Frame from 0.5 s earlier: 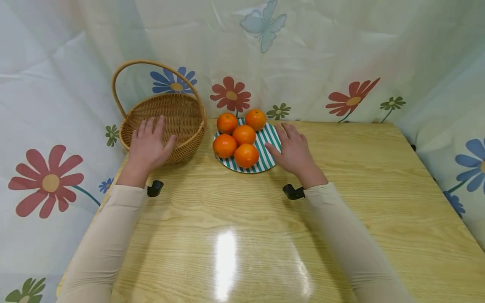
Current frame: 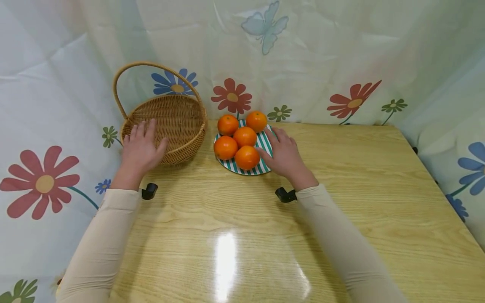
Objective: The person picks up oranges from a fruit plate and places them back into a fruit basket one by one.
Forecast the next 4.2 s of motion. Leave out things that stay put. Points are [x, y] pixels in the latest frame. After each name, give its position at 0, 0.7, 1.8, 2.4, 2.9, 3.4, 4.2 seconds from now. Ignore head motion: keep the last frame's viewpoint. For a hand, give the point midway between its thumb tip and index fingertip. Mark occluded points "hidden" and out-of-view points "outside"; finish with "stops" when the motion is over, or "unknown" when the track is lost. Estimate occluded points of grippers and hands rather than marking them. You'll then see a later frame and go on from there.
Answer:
orange: [247, 157] [247, 157] [244, 159] [242, 157] [237, 145] [228, 138] [211, 130]
left hand: [170, 127] [157, 128] [133, 132] [133, 135] unknown
right hand: [272, 139] [261, 143] [252, 156] [248, 155] [242, 144] [234, 136] [220, 129]

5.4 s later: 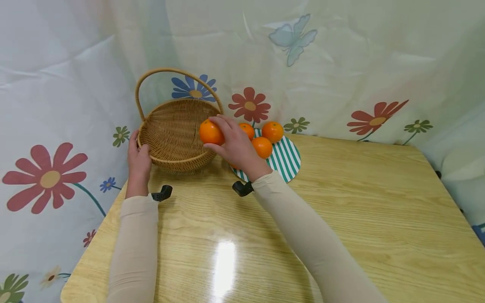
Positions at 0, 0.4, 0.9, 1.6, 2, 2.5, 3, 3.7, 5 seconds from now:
orange: [211, 132] [204, 133] [199, 134] [196, 140] [196, 141] [195, 143] [185, 142] stops
right hand: [218, 133] [211, 133] [205, 135] [200, 141] [200, 143] [199, 145] [202, 146] [212, 143] [237, 147]

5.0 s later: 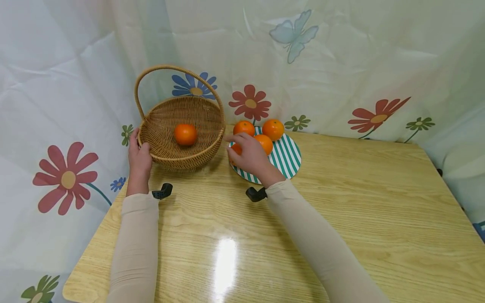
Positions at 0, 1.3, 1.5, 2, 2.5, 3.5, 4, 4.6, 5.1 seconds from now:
orange: [238, 152] [237, 154] [237, 155] [237, 157] [237, 157] [240, 153] [243, 147] [237, 139] [224, 135]
right hand: [237, 145] [240, 154] [241, 154] [243, 159] [244, 159] [246, 154] [248, 148] [241, 143] [227, 139]

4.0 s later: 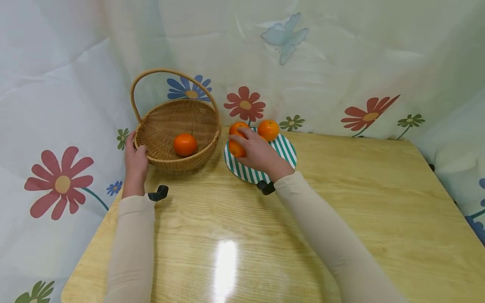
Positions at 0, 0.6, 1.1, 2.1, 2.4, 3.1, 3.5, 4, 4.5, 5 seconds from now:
orange: [238, 147] [231, 140] [218, 137] [196, 129] [196, 129] [192, 132] [193, 135] [195, 137] [193, 139] [192, 144]
right hand: [244, 148] [236, 143] [222, 140] [204, 133] [203, 132] [198, 135] [200, 136] [201, 137] [199, 139] [198, 144]

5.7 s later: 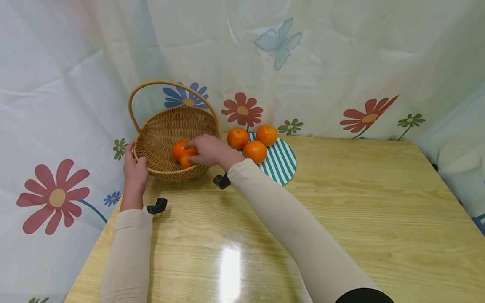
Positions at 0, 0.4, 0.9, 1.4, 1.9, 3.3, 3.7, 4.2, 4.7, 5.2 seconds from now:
orange: [255, 152] [255, 152] [255, 152] [255, 152] [255, 152] [249, 152] [250, 152] [249, 151] [247, 149] [243, 147]
right hand: [197, 155] [202, 152] [215, 153] [236, 148] [249, 149] [255, 151] [256, 153] [256, 152] [253, 149] [249, 147]

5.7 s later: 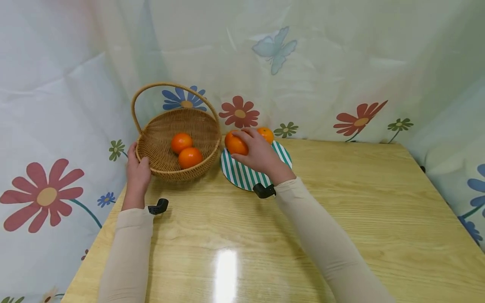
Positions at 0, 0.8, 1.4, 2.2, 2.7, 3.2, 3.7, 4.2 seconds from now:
orange: [238, 145] [220, 142] [204, 139] [199, 139] stops
right hand: [243, 144] [224, 141] [207, 140] [205, 141] [204, 140] [204, 141] [209, 144] [227, 143]

